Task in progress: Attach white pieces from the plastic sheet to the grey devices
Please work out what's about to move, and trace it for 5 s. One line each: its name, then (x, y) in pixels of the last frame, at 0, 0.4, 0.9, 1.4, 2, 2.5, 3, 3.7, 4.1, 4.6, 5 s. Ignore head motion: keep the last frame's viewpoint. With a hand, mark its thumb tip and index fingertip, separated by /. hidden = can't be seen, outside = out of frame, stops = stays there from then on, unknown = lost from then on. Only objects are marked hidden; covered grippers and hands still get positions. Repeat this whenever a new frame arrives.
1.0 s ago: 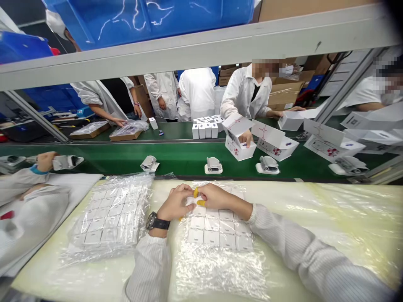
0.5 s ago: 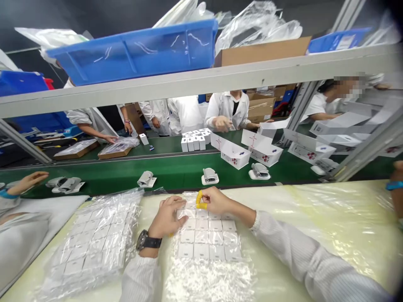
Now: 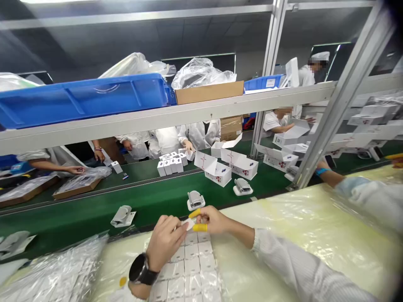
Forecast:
grey device with white base: (196, 200) (196, 200) (196, 200) (211, 199) (218, 195) (226, 193) (234, 189) (244, 192) stops
small white square piece: (190, 223) (205, 207) (219, 200) (222, 196) (226, 193) (233, 190) hidden hidden hidden hidden hidden
small white square piece: hidden hidden hidden hidden hidden hidden hidden hidden (169, 269) (159, 273) (178, 254)
left hand: (184, 227)/(188, 227) (204, 210)/(206, 209) (215, 202)/(216, 195) (213, 197)/(214, 190) (219, 194)/(220, 190) (226, 193)/(227, 188) (233, 194)/(232, 187) (176, 251)/(179, 245) (159, 270)/(160, 259) (157, 288)/(160, 257) (162, 271)/(164, 250)
right hand: (192, 232)/(191, 219) (209, 216)/(206, 211) (223, 203)/(222, 201) unknown

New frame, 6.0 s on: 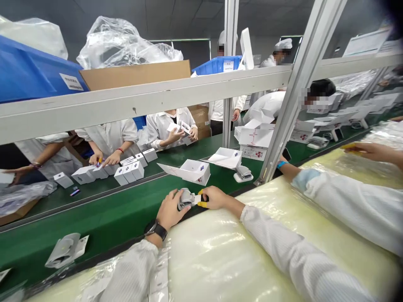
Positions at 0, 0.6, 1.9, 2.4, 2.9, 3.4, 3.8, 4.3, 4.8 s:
grey device with white base: (186, 199) (190, 194) (198, 189) (206, 195) stops
small white square piece: hidden hidden hidden hidden outside outside outside (144, 259) (180, 217)
left hand: (188, 207)/(184, 192) (189, 201)/(191, 187) (200, 199)/(199, 183) (105, 280)/(113, 273) outside outside outside (136, 274)/(141, 273) (173, 224)/(175, 220)
right hand: (200, 206)/(204, 202) (201, 201)/(204, 197) (207, 190)/(207, 183) (190, 235)/(190, 236) outside outside outside (148, 277)/(153, 257) (185, 225)/(182, 217)

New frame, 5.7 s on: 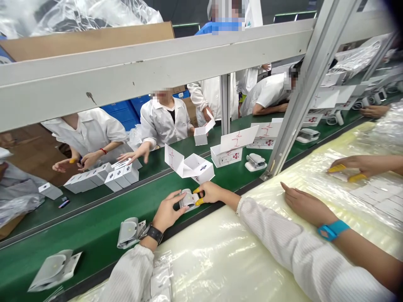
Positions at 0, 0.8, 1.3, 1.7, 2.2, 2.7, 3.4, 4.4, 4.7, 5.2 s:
grey device with white base: (187, 199) (259, 164) stops
grey device with white base: (132, 232) (132, 232) (132, 232) (132, 232) (132, 232) (132, 232) (132, 232) (213, 188) (219, 183) (227, 186)
small white square piece: hidden hidden hidden outside outside outside (205, 248) (221, 184) hidden hidden
left hand: (187, 206)/(186, 193) (115, 297)/(124, 284) outside outside outside outside (193, 256)/(199, 248) (217, 190)/(213, 178) (221, 192)/(214, 176) (119, 297)/(125, 284)
right hand: (218, 204)/(214, 198) (180, 256)/(183, 254) outside outside outside outside (212, 256)/(204, 237) (222, 186)/(219, 187) (228, 179)/(224, 172) (204, 223)/(204, 220)

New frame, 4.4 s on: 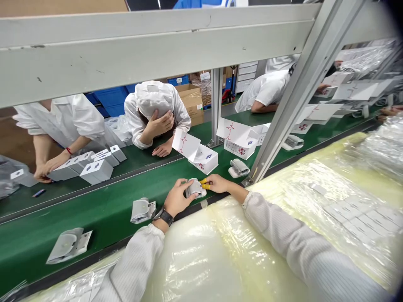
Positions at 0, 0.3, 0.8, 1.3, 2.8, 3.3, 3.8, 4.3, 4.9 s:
grey device with white base: (195, 189) (198, 189) (203, 193) (203, 193) hidden hidden hidden hidden hidden
grey device with white base: (143, 211) (143, 211) (143, 211) (143, 211) (143, 211) (143, 211) (143, 211) (203, 180) (209, 177)
small white square piece: hidden hidden hidden outside outside (203, 250) (223, 196) (214, 183) (216, 179)
left hand: (195, 194)/(194, 181) (197, 197)/(194, 180) outside/(81, 290) outside outside (191, 256)/(198, 258) (219, 198)/(219, 185) (202, 192)/(209, 174) (206, 188)/(213, 172)
right hand: (202, 189)/(200, 189) (210, 182)/(207, 174) (174, 230)/(175, 225) outside outside (206, 268)/(199, 239) (228, 203)/(225, 193) (217, 189)/(218, 180) (218, 183)/(217, 177)

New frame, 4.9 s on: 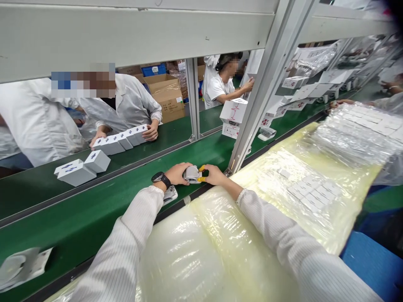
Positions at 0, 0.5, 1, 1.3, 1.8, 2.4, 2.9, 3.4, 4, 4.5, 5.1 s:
grey device with white base: (191, 174) (203, 184) (203, 184) (203, 184) (203, 184) (203, 184) (203, 184) (203, 184) hidden hidden hidden
grey device with white base: (169, 195) (174, 192) (212, 199) (213, 189) stops
grey device with white base: (22, 267) (22, 267) (22, 267) (22, 267) (22, 267) (22, 267) (22, 267) (22, 267) (22, 267) (22, 267) (162, 187)
small white square piece: hidden hidden hidden hidden hidden hidden outside outside outside (159, 215) (165, 192)
left hand: (189, 185)/(194, 169) (182, 194)/(179, 172) (209, 237)/(197, 207) outside outside outside outside outside outside (148, 232)/(145, 210) (155, 206)/(160, 183)
right hand: (201, 179)/(199, 173) (210, 173)/(207, 166) (209, 204)/(209, 188) outside outside outside/(100, 301) outside outside/(111, 301) outside (156, 226)/(160, 212) (166, 198)/(166, 191)

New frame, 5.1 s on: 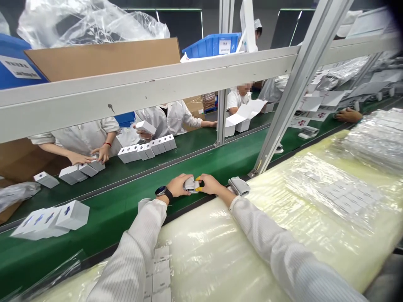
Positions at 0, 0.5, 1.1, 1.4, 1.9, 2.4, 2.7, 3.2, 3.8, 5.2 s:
grey device with white base: (190, 184) (195, 181) (223, 168) stops
grey device with white base: (144, 204) (144, 204) (144, 204) (144, 204) (144, 204) (144, 204) (144, 204) (192, 186) (177, 198) (198, 189)
small white square piece: hidden hidden (140, 269) (144, 263) (148, 262) (183, 222) (198, 204) (205, 191) (181, 200) hidden
left hand: (190, 194)/(194, 176) (195, 190)/(193, 170) (137, 289)/(140, 264) (139, 290)/(140, 263) (139, 287)/(143, 261) (177, 227)/(179, 230) (193, 210)/(196, 212) (198, 194)/(194, 179) (176, 212)/(171, 192) (197, 201)/(192, 182)
right hand: (198, 190)/(198, 184) (205, 180)/(205, 171) (143, 272)/(142, 265) (147, 272)/(145, 262) (146, 274)/(148, 264) (185, 230)/(187, 218) (197, 209)/(199, 202) (206, 195)/(210, 190) (182, 205)/(183, 196) (247, 190)/(240, 198)

